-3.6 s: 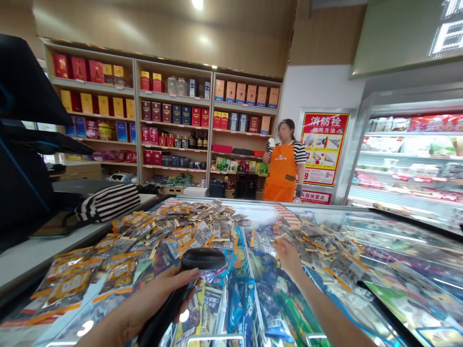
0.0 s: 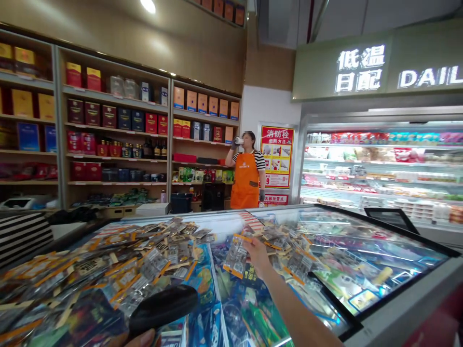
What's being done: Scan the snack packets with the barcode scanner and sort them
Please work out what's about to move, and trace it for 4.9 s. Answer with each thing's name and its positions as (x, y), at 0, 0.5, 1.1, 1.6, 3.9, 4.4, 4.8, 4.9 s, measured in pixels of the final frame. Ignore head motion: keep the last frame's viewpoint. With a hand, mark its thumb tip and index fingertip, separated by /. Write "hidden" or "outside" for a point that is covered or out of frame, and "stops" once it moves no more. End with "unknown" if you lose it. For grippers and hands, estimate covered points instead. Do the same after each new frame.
orange-edged snack packet: (237, 255) (228, 261) (217, 265) (246, 252) hidden hidden hidden hidden
small clear snack packet: hidden hidden hidden hidden (216, 252) (217, 284) (214, 283) (215, 287)
right hand: (243, 243)/(243, 244) (234, 248)/(234, 248) (224, 251)/(224, 250) (252, 237)/(250, 238) (223, 250)/(221, 248) (223, 276)/(219, 271) (220, 273)/(216, 270) (223, 276)/(216, 275)

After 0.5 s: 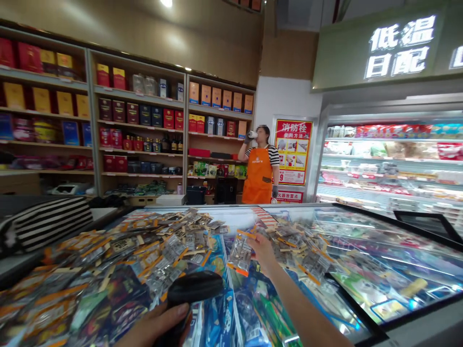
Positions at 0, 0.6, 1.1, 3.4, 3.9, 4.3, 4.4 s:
black handheld barcode scanner: hidden (162, 334) (135, 331) hidden (134, 316) (129, 324) (126, 325)
orange-edged snack packet: (241, 252) (231, 254) (259, 244) hidden hidden hidden hidden
small clear snack packet: hidden hidden hidden (229, 242) (230, 272) (228, 271) (228, 275)
right hand: (247, 239)/(247, 240) (237, 241)/(237, 241) (265, 231)/(263, 231) (237, 241)/(234, 239) (236, 265)/(232, 260) (233, 262)/(229, 259) (236, 265)/(229, 264)

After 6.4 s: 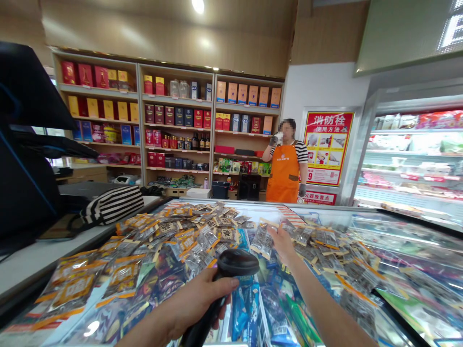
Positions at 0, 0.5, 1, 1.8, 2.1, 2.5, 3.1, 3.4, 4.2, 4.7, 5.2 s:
black handheld barcode scanner: (221, 287) (161, 286) (138, 298) (204, 293) (211, 293) (211, 292) (152, 292) (126, 314) (187, 301) (225, 291) (192, 283)
small clear snack packet: (301, 242) (325, 242) hidden hidden hidden hidden hidden hidden hidden hidden hidden
orange-edged snack packet: (207, 238) (207, 238) (204, 240) (253, 236) (251, 238) (249, 240) (305, 234) hidden hidden hidden hidden
orange-edged snack packet: (198, 259) (198, 259) (198, 259) (198, 259) (198, 259) (198, 259) (198, 259) (198, 259) (249, 242) (263, 240) (285, 242)
left hand: (238, 279)/(231, 287) (179, 265)/(174, 287) (159, 273)/(152, 298) (215, 279)/(212, 294) (223, 282)/(217, 296) (227, 280)/(219, 294) (173, 270)/(170, 293) (152, 286)/(145, 308) (201, 282)/(198, 299) (240, 276)/(234, 293) (210, 262)/(205, 279)

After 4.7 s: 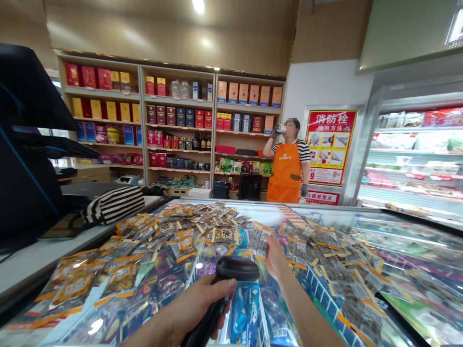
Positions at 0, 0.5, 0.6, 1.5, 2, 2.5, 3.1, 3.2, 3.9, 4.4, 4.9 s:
black handheld barcode scanner: (221, 293) (188, 284) (185, 285) (156, 296) (221, 300) (220, 298) (221, 298) (223, 297) (221, 295) (175, 284) (144, 299)
orange-edged snack packet: (260, 241) (285, 243) (295, 246) (292, 253) hidden hidden hidden hidden hidden hidden hidden
small clear snack packet: hidden hidden hidden (247, 232) (264, 243) (263, 244) (263, 245) (264, 244) (266, 244) (322, 238) hidden
left hand: (237, 277)/(231, 295) (206, 263)/(202, 281) (203, 261)/(198, 280) (175, 275)/(170, 299) (236, 287)/(230, 303) (232, 285)/(227, 304) (234, 282)/(231, 300) (236, 282)/(232, 300) (236, 281)/(232, 298) (190, 264)/(185, 285) (163, 277)/(158, 304)
right hand: (266, 235)/(262, 229) (294, 233)/(291, 229) (302, 234)/(302, 229) (247, 230)/(242, 228) (273, 234)/(260, 235) unknown

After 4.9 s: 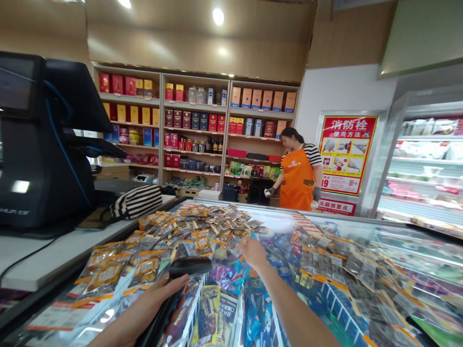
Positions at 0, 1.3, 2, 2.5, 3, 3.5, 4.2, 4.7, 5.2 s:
black handheld barcode scanner: (174, 291) (199, 296) (195, 299) (192, 298) (236, 297) (235, 297) (233, 298) (231, 297) (210, 293)
orange-edged snack packet: (238, 247) (267, 261) (253, 264) (260, 253) (290, 247) (288, 246) (287, 248) (285, 249) (308, 240)
left hand: (190, 272)/(185, 298) (217, 274)/(211, 294) (213, 277)/(208, 294) (210, 277)/(204, 294) (249, 284)/(243, 300) (248, 281)/(243, 300) (246, 284)/(239, 302) (244, 286)/(239, 303) (223, 278)/(218, 294)
right hand: (240, 245)/(243, 244) (274, 260)/(280, 258) (249, 270)/(245, 252) (261, 255)/(259, 255) (293, 239)/(282, 235) (296, 239)/(279, 234) (296, 239)/(279, 237) (295, 239)/(279, 236) (315, 233)/(307, 233)

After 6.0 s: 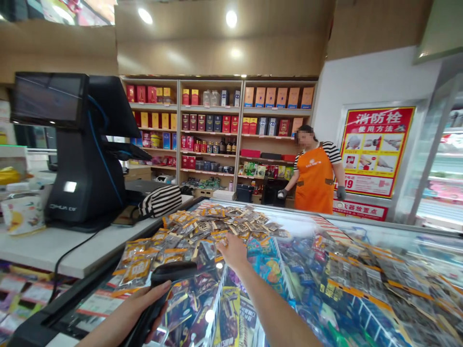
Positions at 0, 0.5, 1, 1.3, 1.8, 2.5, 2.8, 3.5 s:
black handheld barcode scanner: (156, 296) (162, 293) (206, 283) (252, 279) (280, 288) (281, 290) (271, 284) (216, 276)
orange-edged snack packet: (221, 242) (240, 257) (287, 249) (325, 243) (318, 243) (317, 246) (323, 246) (356, 259)
left hand: (174, 281)/(169, 308) (177, 279)/(170, 305) (221, 270)/(214, 291) (263, 269)/(257, 285) (290, 283)/(283, 304) (295, 285)/(286, 302) (285, 280)/(275, 296) (231, 268)/(222, 291)
right hand: (219, 244)/(225, 239) (242, 266)/(241, 251) (280, 248)/(273, 246) (312, 237)/(308, 236) (318, 236)/(301, 234) (316, 237)/(299, 236) (323, 237)/(307, 235) (350, 260)/(350, 251)

